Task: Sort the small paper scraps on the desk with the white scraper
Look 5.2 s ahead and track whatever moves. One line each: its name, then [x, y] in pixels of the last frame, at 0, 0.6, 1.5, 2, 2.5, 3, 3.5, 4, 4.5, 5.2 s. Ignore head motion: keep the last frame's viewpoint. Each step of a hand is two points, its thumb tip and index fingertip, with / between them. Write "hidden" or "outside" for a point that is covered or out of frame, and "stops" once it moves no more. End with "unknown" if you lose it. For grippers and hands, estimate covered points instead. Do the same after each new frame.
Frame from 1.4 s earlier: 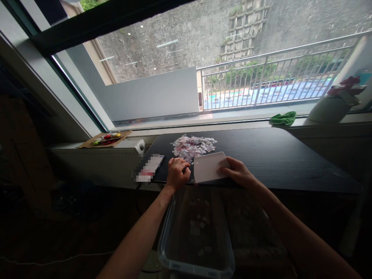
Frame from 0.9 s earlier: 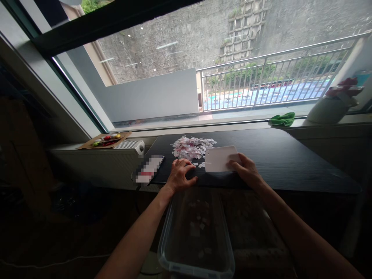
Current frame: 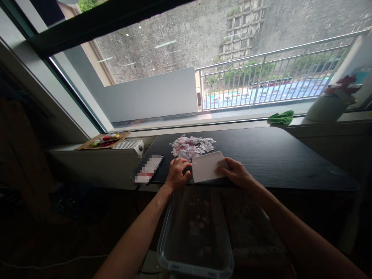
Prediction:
white plastic scraper: [209, 167] [207, 167] [208, 168] [228, 157] [229, 157] [247, 161] [244, 165] [249, 170] [223, 152] [239, 152]
right hand: [218, 169]/[219, 168] [215, 169]/[216, 168] [217, 171]/[219, 170] [238, 160]/[239, 159] [239, 161]/[240, 159] [257, 164]/[256, 160] [252, 166]/[251, 163] [260, 170]/[258, 167] [230, 155]/[231, 152] [248, 155]/[247, 152]

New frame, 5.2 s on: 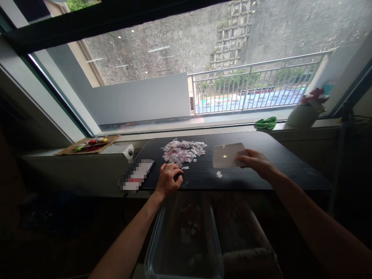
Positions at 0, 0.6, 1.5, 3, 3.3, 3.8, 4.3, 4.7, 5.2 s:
white plastic scraper: [229, 156] [239, 166] [234, 171] [202, 157] [206, 157] [204, 158] [219, 161] [222, 161] [227, 158]
left hand: [180, 176]/[183, 175] [180, 176]/[182, 175] [180, 175]/[182, 175] [179, 174]/[182, 172] [179, 175]/[182, 172] [180, 176]/[183, 173] [199, 176]/[203, 169] [201, 178]/[206, 172] [207, 178]/[210, 172]
right hand: [237, 159]/[236, 156] [247, 167]/[247, 164] [243, 172]/[241, 168] [209, 159]/[209, 157] [214, 160]/[214, 157] [212, 161]/[212, 160] [226, 163]/[226, 160] [229, 163]/[229, 160] [235, 161]/[234, 158]

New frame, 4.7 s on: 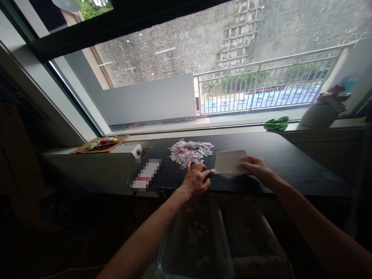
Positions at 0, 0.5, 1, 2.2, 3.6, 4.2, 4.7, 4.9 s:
white plastic scraper: [231, 162] [236, 160] [220, 158] [213, 150] [235, 167] [243, 173] [249, 173] [251, 175]
left hand: [209, 179]/[213, 173] [215, 179]/[218, 173] [200, 183]/[204, 178] [192, 173]/[195, 172] [189, 173]/[192, 173] stops
right hand: [238, 165]/[238, 161] [244, 162]/[244, 159] [228, 161]/[228, 160] [220, 152]/[219, 150] [244, 172]/[243, 165] [253, 179]/[249, 171] [259, 179]/[258, 170] [262, 181]/[259, 172]

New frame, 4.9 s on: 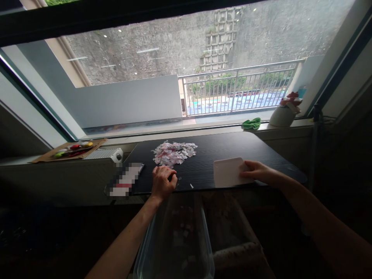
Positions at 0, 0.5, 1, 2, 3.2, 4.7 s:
white plastic scraper: [230, 172] [203, 170] [200, 173] [195, 169] [194, 161] [198, 162]
left hand: [174, 175]/[176, 175] [171, 173]/[175, 173] [172, 174]/[175, 174] [165, 175]/[168, 174] [162, 174]/[166, 173] [170, 178]/[173, 177]
right hand: [239, 176]/[237, 168] [211, 173]/[212, 167] [207, 176]/[205, 170] [201, 172]/[202, 166] [200, 166]/[202, 160] [205, 165]/[207, 162]

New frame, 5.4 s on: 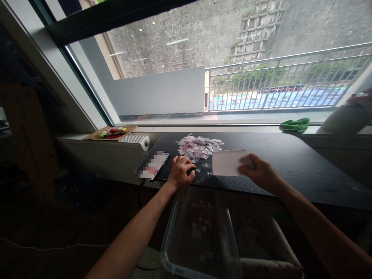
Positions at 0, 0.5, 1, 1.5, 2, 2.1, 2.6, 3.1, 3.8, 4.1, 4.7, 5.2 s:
white plastic scraper: [230, 163] [225, 165] [240, 165] [231, 165] [244, 167] [235, 166] [260, 168] [267, 174] [270, 180] [252, 165] [233, 163] [224, 165]
left hand: [193, 171]/[195, 170] [192, 170]/[195, 169] [201, 174]/[207, 171] [206, 175]/[213, 174] [207, 174]/[213, 172] [204, 171]/[210, 169] [211, 175]/[218, 172] [218, 179]/[226, 176] [190, 163]/[192, 161] [189, 165]/[192, 164] stops
right hand: [241, 168]/[241, 163] [237, 169]/[236, 165] [252, 170]/[253, 167] [241, 170]/[242, 168] [257, 174]/[258, 170] [246, 173]/[248, 170] [271, 175]/[272, 170] [280, 178]/[279, 173] [285, 189]/[280, 180] [262, 171]/[262, 165] [240, 169]/[242, 165] [231, 170]/[232, 165]

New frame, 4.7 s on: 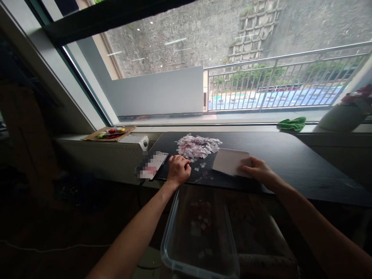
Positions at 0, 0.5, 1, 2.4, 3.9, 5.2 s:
white plastic scraper: [231, 162] [222, 164] [221, 171] [211, 164] [222, 158] [227, 162]
right hand: [238, 168]/[239, 164] [229, 169]/[230, 164] [229, 177]/[230, 171] [218, 169]/[218, 165] [229, 163]/[230, 158] [234, 168]/[234, 162]

